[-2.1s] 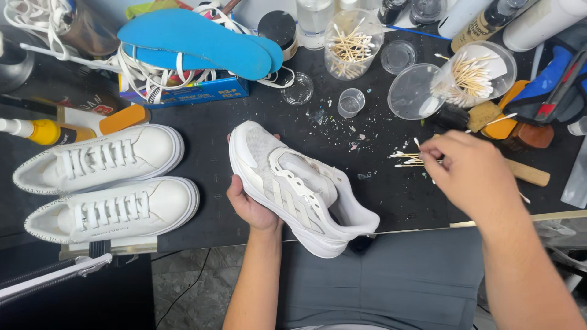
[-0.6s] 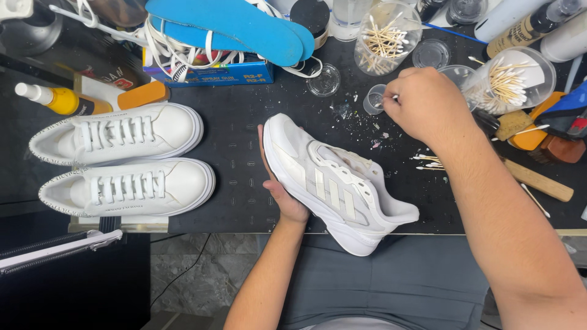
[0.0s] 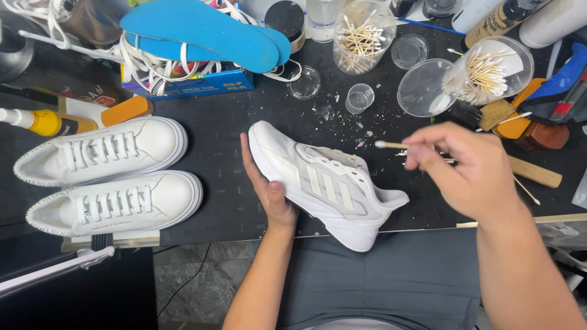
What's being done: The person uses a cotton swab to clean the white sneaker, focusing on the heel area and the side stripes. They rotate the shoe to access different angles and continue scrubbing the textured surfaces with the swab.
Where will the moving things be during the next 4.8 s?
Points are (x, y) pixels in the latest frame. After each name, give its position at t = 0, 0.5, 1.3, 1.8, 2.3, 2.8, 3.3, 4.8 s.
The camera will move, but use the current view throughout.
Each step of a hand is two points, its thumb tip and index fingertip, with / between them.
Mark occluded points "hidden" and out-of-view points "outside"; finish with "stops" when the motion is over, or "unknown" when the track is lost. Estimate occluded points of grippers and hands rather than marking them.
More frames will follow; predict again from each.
wooden cotton swab: (402, 146) (371, 187) (372, 189) (374, 185) (378, 192) (384, 184) stops
left hand: (274, 187)/(243, 136) (276, 186)/(243, 137) (281, 188)/(243, 137) (296, 197)/(239, 142) (297, 193)/(240, 141) stops
right hand: (415, 150)/(409, 143) (378, 192)/(377, 182) (379, 193)/(377, 184) (385, 189)/(383, 179) (387, 191)/(384, 182) (389, 188)/(388, 179) stops

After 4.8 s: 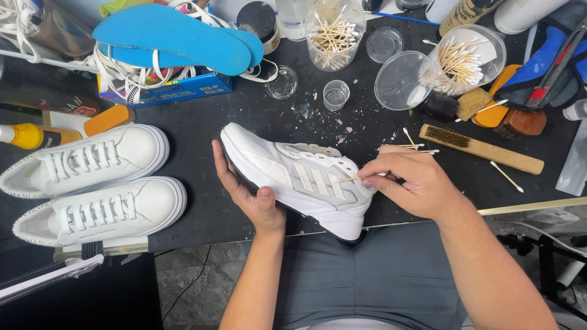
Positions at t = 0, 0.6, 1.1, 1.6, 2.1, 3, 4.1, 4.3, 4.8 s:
wooden cotton swab: (359, 178) (362, 185) (363, 176) (369, 189) (369, 186) (356, 171) (362, 174) (360, 184) (362, 192)
right hand: (366, 183)/(363, 173) (366, 189)/(363, 180) (370, 181)/(368, 173) (373, 191)/(371, 184) (374, 187)/(373, 180) (362, 175)/(359, 168) (368, 176)/(365, 170) (368, 185)/(365, 179) (367, 189)/(365, 184)

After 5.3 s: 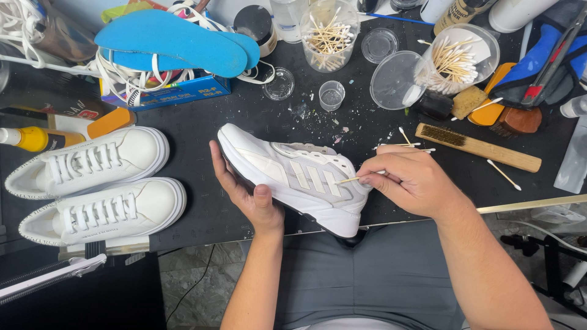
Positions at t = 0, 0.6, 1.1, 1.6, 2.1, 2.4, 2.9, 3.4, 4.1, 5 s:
wooden cotton swab: (359, 178) (357, 171) (351, 172) (355, 180) (360, 189) (360, 187) (381, 109) (333, 95) (356, 130) (315, 161)
right hand: (365, 181)/(364, 175) (362, 172)/(360, 167) (358, 176)/(355, 170) (357, 179)/(356, 174) (364, 189)/(360, 183) (368, 184)/(366, 180) (380, 119)/(386, 113) (335, 98)/(338, 94) (357, 134)/(357, 123) (317, 164)/(319, 157)

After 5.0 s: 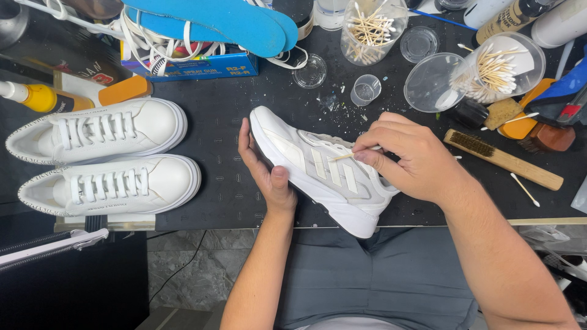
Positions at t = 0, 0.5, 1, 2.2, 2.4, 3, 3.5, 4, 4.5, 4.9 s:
white sneaker with three side stripes: (321, 171) (323, 171) (323, 171) (326, 171) (338, 173) stops
wooden cotton swab: (354, 154) (355, 157) (350, 151) (368, 160) (381, 166) (387, 187) (385, 177) (387, 189) stops
left hand: (281, 173)/(245, 122) (282, 171)/(245, 121) (282, 170)/(246, 122) (289, 175)/(244, 123) (310, 175)/(259, 118) (313, 179)/(261, 114) stops
right hand: (357, 157)/(358, 151) (359, 158)/(356, 152) (357, 153)/(355, 148) (370, 165)/(371, 156) (383, 169)/(384, 160) (391, 191)/(392, 178) (391, 184)/(391, 175) (393, 192)/(391, 184) stops

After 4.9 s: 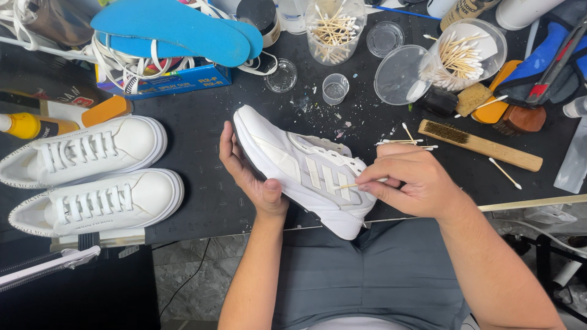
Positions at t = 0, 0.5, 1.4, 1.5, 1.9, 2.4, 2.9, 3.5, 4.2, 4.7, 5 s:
wooden cotton swab: (359, 184) (359, 186) (349, 184) (351, 182) (348, 175) (351, 180) (348, 182) (348, 173) (345, 166) (345, 165) (345, 176)
right hand: (364, 187)/(360, 178) (360, 187)/(358, 180) (352, 186)/(349, 177) (352, 184)/(349, 174) (352, 182)/(350, 172) (353, 182)/(352, 172) (354, 186)/(351, 176) (356, 179)/(353, 170) (351, 171)/(349, 163) (348, 170)/(348, 160) (349, 178)/(349, 169)

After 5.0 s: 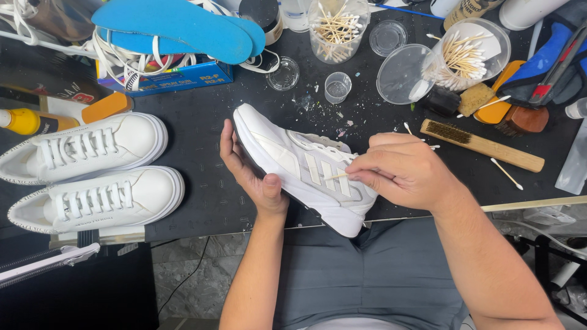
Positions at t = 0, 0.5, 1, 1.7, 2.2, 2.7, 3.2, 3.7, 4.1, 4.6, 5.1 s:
wooden cotton swab: (348, 175) (349, 169) (353, 187) (352, 175) (353, 179) (353, 181) (351, 179) (349, 175) (349, 180) (353, 168) (353, 156)
right hand: (352, 177)/(352, 168) (353, 173)/(352, 165) (357, 186)/(355, 178) (357, 179)/(355, 170) (355, 181)/(354, 172) (357, 179)/(354, 173) (356, 179)/(354, 172) (354, 178)/(352, 170) (353, 180)/(351, 172) (354, 170)/(355, 162) (353, 158)/(355, 151)

